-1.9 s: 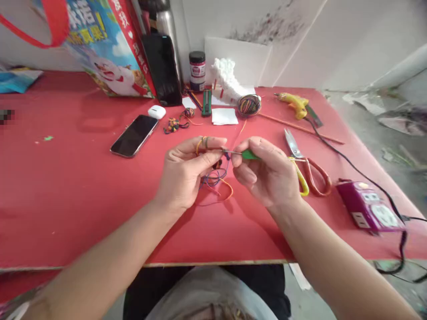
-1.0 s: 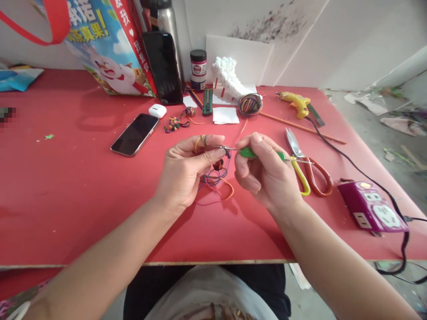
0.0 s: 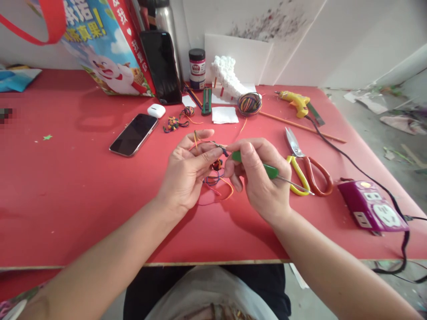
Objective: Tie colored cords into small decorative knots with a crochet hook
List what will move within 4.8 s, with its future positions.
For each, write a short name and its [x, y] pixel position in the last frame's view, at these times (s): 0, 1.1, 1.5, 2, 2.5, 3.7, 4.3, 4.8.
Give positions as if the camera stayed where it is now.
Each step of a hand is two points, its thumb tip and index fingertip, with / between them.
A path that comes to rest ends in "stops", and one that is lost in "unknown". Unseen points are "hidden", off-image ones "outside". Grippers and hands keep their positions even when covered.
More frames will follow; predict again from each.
green-handled crochet hook: [255, 164] [262, 164] [258, 163] [257, 165] [248, 170] [247, 160] stops
multicolored cord with crocheted knot: [217, 167] [217, 169] [215, 171] [215, 170] [214, 169] [206, 166] stops
left hand: [229, 149]/[208, 138] [232, 148]/[212, 114] [233, 150]/[210, 111] [234, 149]/[211, 106] [227, 147]/[201, 105] [219, 145]/[193, 95] [219, 146]/[201, 103] [216, 147]/[202, 101]
right hand: [243, 141]/[230, 153] [243, 149]/[233, 149] [236, 148]/[230, 149] [236, 150]/[228, 152] [237, 161]/[216, 156] [234, 161]/[225, 143] stops

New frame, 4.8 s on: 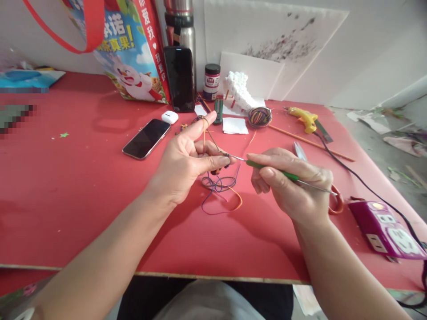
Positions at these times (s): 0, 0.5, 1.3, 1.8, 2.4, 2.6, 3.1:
green-handled crochet hook: [272, 171] [273, 172] [276, 176] [277, 189] [275, 186] [277, 172] [277, 165]
multicolored cord with crocheted knot: [220, 174] [217, 175] [218, 179] [225, 196] [232, 203] [227, 188] [228, 179]
left hand: [236, 157]/[222, 111] [234, 157]/[218, 117] [228, 170]/[235, 129] [229, 203]/[264, 176] [237, 208]/[272, 180] [245, 179]/[253, 139] [232, 167]/[250, 148]
right hand: [257, 171]/[250, 155] [255, 171]/[249, 156] [258, 179]/[253, 166] [265, 196]/[252, 189] [269, 184]/[255, 187] [275, 165]/[262, 167] [272, 159]/[261, 160]

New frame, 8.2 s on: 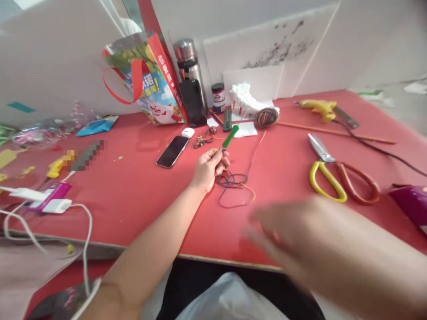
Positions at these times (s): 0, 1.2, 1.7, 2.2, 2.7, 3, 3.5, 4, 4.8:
green-handled crochet hook: [230, 137] [254, 152] [252, 146] [256, 153] [259, 152] [254, 146] [251, 143] [243, 138] [241, 138]
multicolored cord with crocheted knot: [228, 177] [236, 177] stops
left hand: [226, 149]/[228, 156] [241, 158]/[236, 171] [239, 155]/[233, 167] [242, 160]/[234, 171] [243, 161]/[236, 169] [243, 164]/[239, 168] [245, 163]/[242, 168] [244, 160]/[237, 165] [243, 160]/[235, 164]
right hand: [245, 199]/[270, 219] [240, 165]/[246, 170] [240, 159]/[242, 156] [238, 165]/[241, 154] [240, 167]/[243, 155] [242, 167]/[243, 153] [246, 169]/[245, 154] [237, 162]/[244, 164] [240, 160]/[247, 160]

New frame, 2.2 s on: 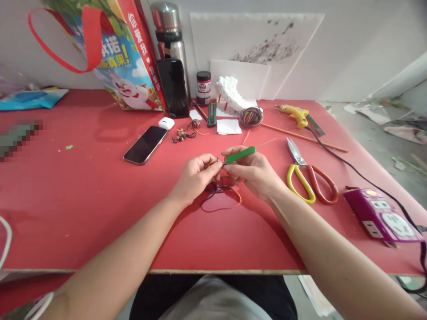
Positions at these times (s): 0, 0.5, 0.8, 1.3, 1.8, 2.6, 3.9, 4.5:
green-handled crochet hook: [241, 155] [244, 154] [240, 148] [238, 144] [230, 137] [227, 138] [250, 149] [249, 150]
multicolored cord with crocheted knot: [220, 181] [221, 183] [223, 183] [224, 183] [224, 180] [223, 181] [227, 184] [227, 186]
left hand: [226, 161]/[217, 173] [228, 163]/[220, 171] [228, 166]/[223, 171] [230, 166]/[227, 171] [230, 163]/[221, 167] [229, 162]/[219, 166] [236, 166]/[234, 175] [239, 177]/[233, 172]
right hand: [222, 168]/[224, 155] [224, 170]/[227, 157] [227, 170]/[227, 154] [231, 173]/[230, 156] [222, 165]/[228, 167] [226, 162]/[232, 163] [233, 159]/[236, 161] [237, 155]/[236, 159]

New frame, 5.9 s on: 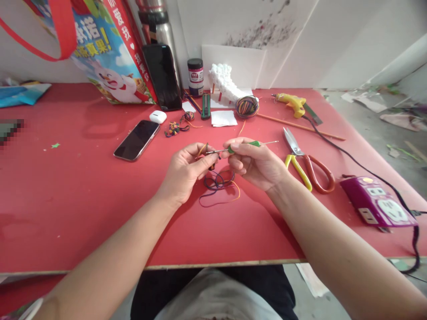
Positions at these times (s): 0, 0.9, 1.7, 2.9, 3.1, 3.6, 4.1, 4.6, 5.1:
green-handled crochet hook: [246, 147] [240, 142] [237, 145] [235, 154] [233, 152] [233, 149] [239, 146] [242, 143] [244, 142]
multicolored cord with crocheted knot: [216, 172] [211, 159] [206, 160] [208, 164] [206, 163] [204, 161] [204, 160] [207, 161] [208, 162]
left hand: [222, 155]/[215, 156] [213, 147]/[208, 139] [213, 147]/[201, 128] [212, 147]/[194, 119] [207, 145]/[187, 118] [206, 145]/[186, 116] [206, 146]/[189, 113] [208, 150]/[194, 115] [208, 152]/[195, 115]
right hand: [230, 144]/[227, 146] [229, 138]/[226, 139] [225, 141]/[222, 141] [222, 150]/[212, 144] [223, 149]/[214, 142] [225, 142]/[215, 142] [232, 138]/[221, 142] [235, 136]/[225, 142] [238, 135]/[228, 143]

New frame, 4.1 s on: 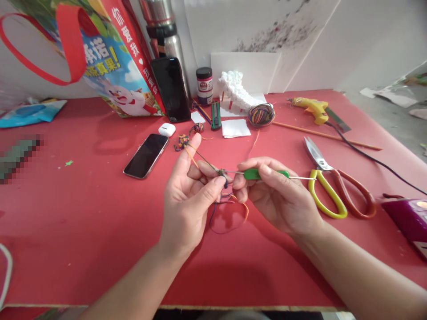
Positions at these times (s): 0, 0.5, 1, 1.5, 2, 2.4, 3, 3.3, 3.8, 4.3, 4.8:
green-handled crochet hook: [266, 175] [272, 174] [276, 173] [284, 174] [290, 176] [293, 174] [274, 172] stops
multicolored cord with crocheted knot: [224, 189] [227, 190] [228, 191] [232, 191] [235, 195] [237, 200] [235, 193] stops
left hand: [227, 174]/[204, 134] [229, 180]/[209, 135] [230, 183]/[210, 134] [233, 191]/[219, 139] [230, 192]/[227, 150] [229, 195]/[237, 159] [240, 186]/[223, 143] [240, 185]/[224, 143] [238, 182]/[225, 143] stops
right hand: [258, 165]/[242, 168] [263, 165]/[250, 171] [267, 164]/[253, 172] [268, 164]/[259, 174] [267, 167]/[259, 175] [271, 169]/[262, 177] [259, 165]/[252, 173] [258, 162]/[252, 172] [258, 163]/[252, 172] [258, 162]/[249, 171] [260, 161]/[254, 169]

